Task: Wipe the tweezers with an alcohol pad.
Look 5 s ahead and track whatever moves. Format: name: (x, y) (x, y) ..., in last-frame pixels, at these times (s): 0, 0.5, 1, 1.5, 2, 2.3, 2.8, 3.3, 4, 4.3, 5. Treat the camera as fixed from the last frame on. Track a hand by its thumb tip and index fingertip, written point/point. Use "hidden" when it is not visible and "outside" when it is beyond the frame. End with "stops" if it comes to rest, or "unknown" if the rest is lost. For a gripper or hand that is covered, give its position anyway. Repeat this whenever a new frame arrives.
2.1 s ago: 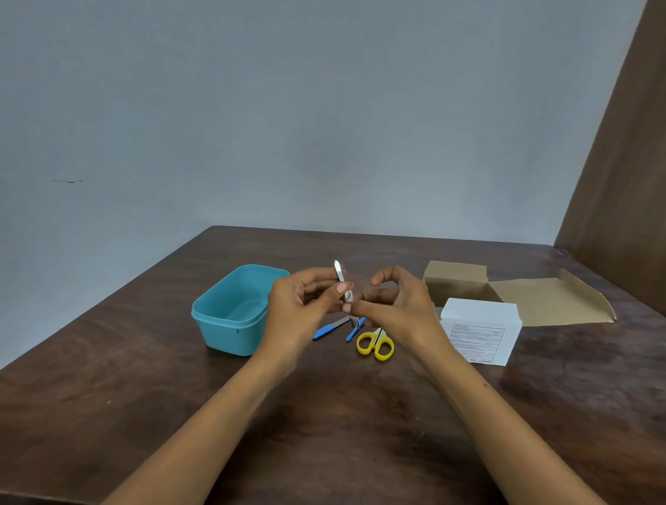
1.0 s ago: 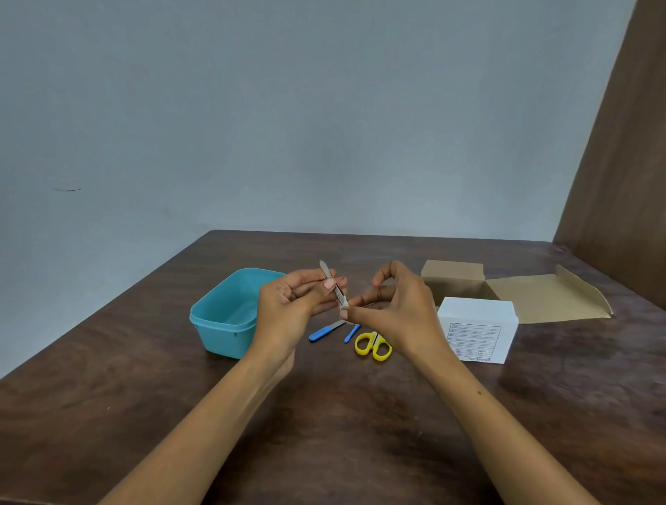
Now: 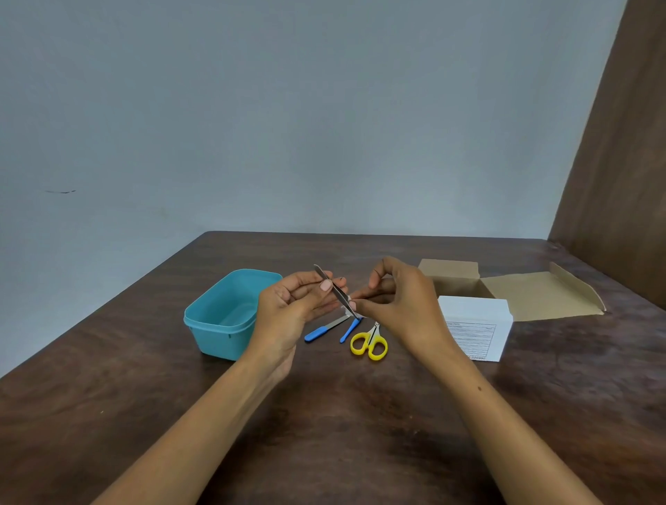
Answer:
metal tweezers: (336, 291) (327, 289) (339, 306) (334, 305) (331, 299) (336, 301) (333, 297) (327, 299) (340, 317) (340, 313) (347, 324)
small white alcohol pad: (352, 307) (345, 310) (343, 310) (339, 310) (337, 308) (342, 310) (336, 318) (337, 331) (344, 294) (346, 313) (354, 298)
left hand: (329, 285)/(333, 275) (325, 284)/(324, 275) (340, 300)/(345, 299) (332, 292)/(341, 294) (329, 287)/(336, 286) (336, 286)/(345, 281) (329, 283)/(342, 280) (322, 283)/(334, 280) (343, 306)/(361, 299) (341, 314)/(357, 294) (355, 324)/(366, 302)
right hand: (354, 305)/(371, 290) (348, 310)/(368, 297) (346, 302)/(367, 297) (345, 305)/(362, 298) (340, 308)/(365, 300) (336, 303)/(367, 294) (335, 316)/(367, 295) (333, 337)/(358, 311) (353, 296)/(348, 293) (349, 312)/(346, 308) (355, 295)/(363, 297)

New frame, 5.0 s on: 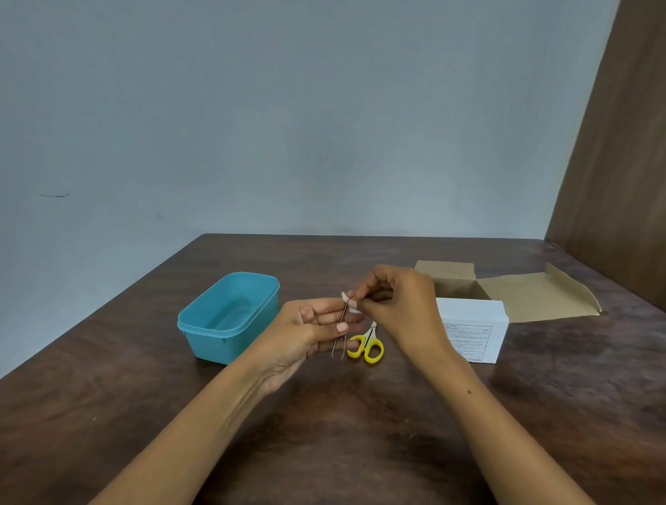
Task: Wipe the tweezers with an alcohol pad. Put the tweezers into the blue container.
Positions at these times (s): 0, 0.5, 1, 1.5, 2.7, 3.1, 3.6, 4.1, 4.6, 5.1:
metal tweezers: (342, 327) (339, 330) (340, 316) (329, 301) (339, 306) (339, 304) (332, 300) (334, 307) (340, 306) (332, 298)
small white alcohol pad: (349, 301) (345, 304) (351, 288) (339, 299) (357, 296) (361, 281) (345, 284) (349, 282) (357, 276) (364, 273)
left hand: (350, 327)/(361, 304) (350, 325)/(355, 308) (343, 307)/(353, 300) (332, 299)/(335, 290) (337, 308)/(345, 302) (336, 307)/(345, 301) (331, 301)/(337, 295) (334, 304)/(342, 298) (339, 308)/(345, 300) (328, 297)/(329, 289)
right hand: (350, 298)/(357, 299) (345, 300)/(354, 301) (351, 286)/(369, 281) (341, 293)/(352, 288) (354, 293)/(364, 275) (361, 281)/(375, 263) (348, 278)/(358, 271) (353, 275)/(367, 275) (362, 274)/(375, 280) (368, 264)/(382, 268)

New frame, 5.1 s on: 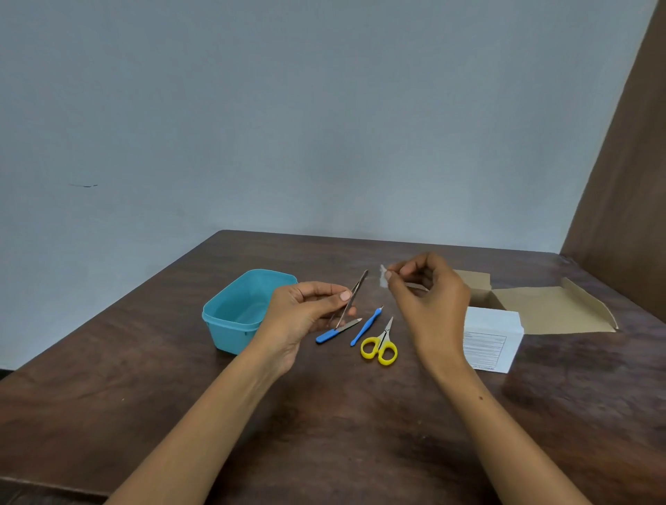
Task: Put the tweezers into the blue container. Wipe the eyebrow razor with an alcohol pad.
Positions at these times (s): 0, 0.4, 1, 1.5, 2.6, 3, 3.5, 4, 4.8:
metal tweezers: (352, 300) (296, 266) (260, 308) hidden (259, 318) stops
small white alcohol pad: (384, 277) (339, 307) (339, 309) (347, 303) (365, 307) (370, 297) (373, 295) (356, 304) (352, 308)
blue-handled eyebrow razor with metal blade: (337, 331) (337, 331) (337, 331) (337, 331) (342, 326) (348, 301) (352, 294) stops
left hand: (347, 299)/(349, 291) (294, 267)/(292, 263) (263, 305)/(260, 304) (291, 269)/(282, 278) (328, 322)/(335, 319) (338, 305)/(333, 299) (341, 305)/(339, 295) (348, 309)/(342, 295) (350, 316)/(345, 292)
right hand: (388, 269)/(403, 273) (339, 303)/(351, 307) (341, 305)/(351, 310) (351, 301)/(359, 305) (369, 302)/(361, 300) (375, 289)/(375, 288) (374, 289)/(376, 279) (355, 306)/(352, 305) (356, 309)/(350, 307)

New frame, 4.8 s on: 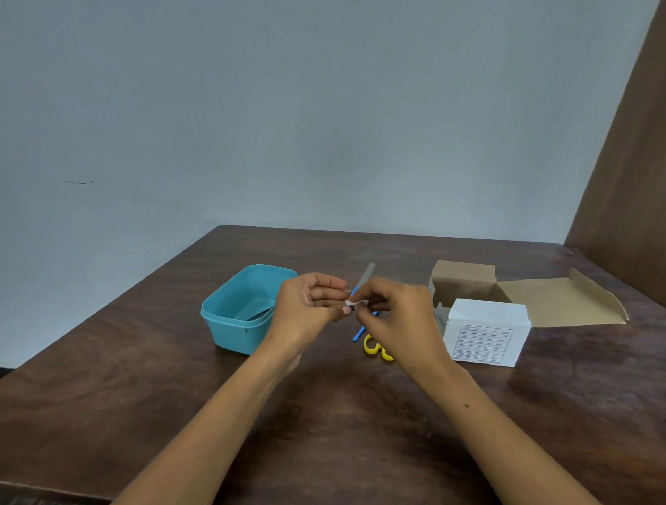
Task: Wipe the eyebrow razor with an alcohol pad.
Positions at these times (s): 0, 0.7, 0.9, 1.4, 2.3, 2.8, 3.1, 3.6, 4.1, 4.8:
small white alcohol pad: (355, 303) (354, 300) (346, 315) (354, 301) (364, 293) (367, 283) (376, 276) (383, 273) (395, 265) (397, 260)
left hand: (352, 311)/(347, 287) (352, 310)/(346, 288) (338, 293)/(344, 286) (355, 313)/(351, 291) (357, 309)/(356, 291) (353, 305)/(353, 288) (353, 305)/(353, 286) (356, 306)/(355, 286) (354, 304)/(359, 288) (353, 299)/(355, 288)
right hand: (358, 304)/(352, 302) (361, 300)/(353, 297) (355, 314)/(346, 311) (363, 300)/(352, 298) (369, 296)/(362, 292) (377, 288)/(366, 283) (389, 282)/(377, 273) (395, 279)/(383, 270) (398, 269)/(393, 256) (406, 265)/(397, 247)

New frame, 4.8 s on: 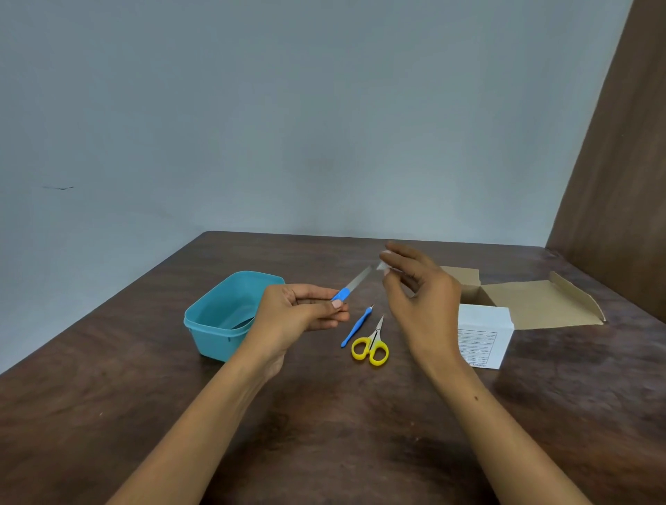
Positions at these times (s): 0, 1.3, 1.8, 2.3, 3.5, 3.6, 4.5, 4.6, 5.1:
small white alcohol pad: (383, 266) (373, 278) (350, 292) (351, 291) (339, 302) (344, 298) (341, 297) (344, 296) (339, 300)
blue-handled eyebrow razor with metal blade: (350, 288) (352, 291) (347, 295) (347, 296) (341, 300) (340, 301) hidden hidden hidden
left hand: (340, 304)/(342, 294) (343, 305)/(346, 295) (343, 306)/(347, 294) (344, 306)/(348, 294) (337, 298)/(348, 289) (336, 299)/(350, 289) (344, 300)/(354, 284) (345, 300)/(353, 284) (340, 294)/(338, 268)
right hand: (392, 270)/(383, 252) (378, 270)/(379, 273) (354, 289)/(357, 285) (354, 288)/(359, 284) (344, 299)/(343, 294) (349, 297)/(347, 291) (345, 295)/(345, 290) (346, 293)/(347, 289) (341, 299)/(334, 285)

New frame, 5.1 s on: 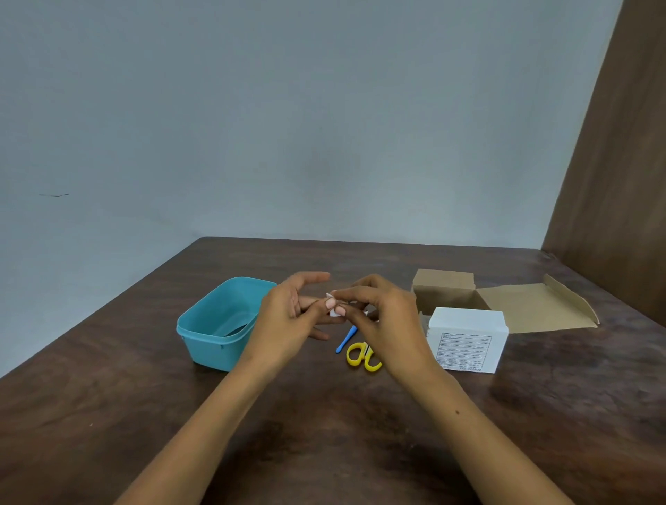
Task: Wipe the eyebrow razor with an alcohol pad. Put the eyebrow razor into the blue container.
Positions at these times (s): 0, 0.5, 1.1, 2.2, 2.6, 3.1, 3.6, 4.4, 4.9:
small white alcohol pad: (333, 305) (348, 290) (350, 297) (361, 286) (358, 286) (364, 281) (350, 287) (335, 304) (343, 298)
blue-handled eyebrow razor with metal blade: hidden (352, 311) (343, 303) (349, 307) (348, 306) (344, 305) (317, 289) (253, 309) hidden
left hand: (334, 300)/(331, 273) (356, 321)/(338, 301) (339, 308)/(347, 305) (341, 313)/(347, 307) (340, 311)/(348, 303) (338, 309)/(346, 300) (314, 293)/(317, 283) (247, 310)/(252, 308) (262, 265)/(264, 274)
right hand: (334, 305)/(328, 291) (347, 286)/(342, 298) (351, 293)/(345, 290) (355, 285)/(354, 283) (354, 287)/(352, 287) (359, 283)/(361, 279) (347, 288)/(352, 291) (334, 304)/(338, 306) (343, 298)/(348, 301)

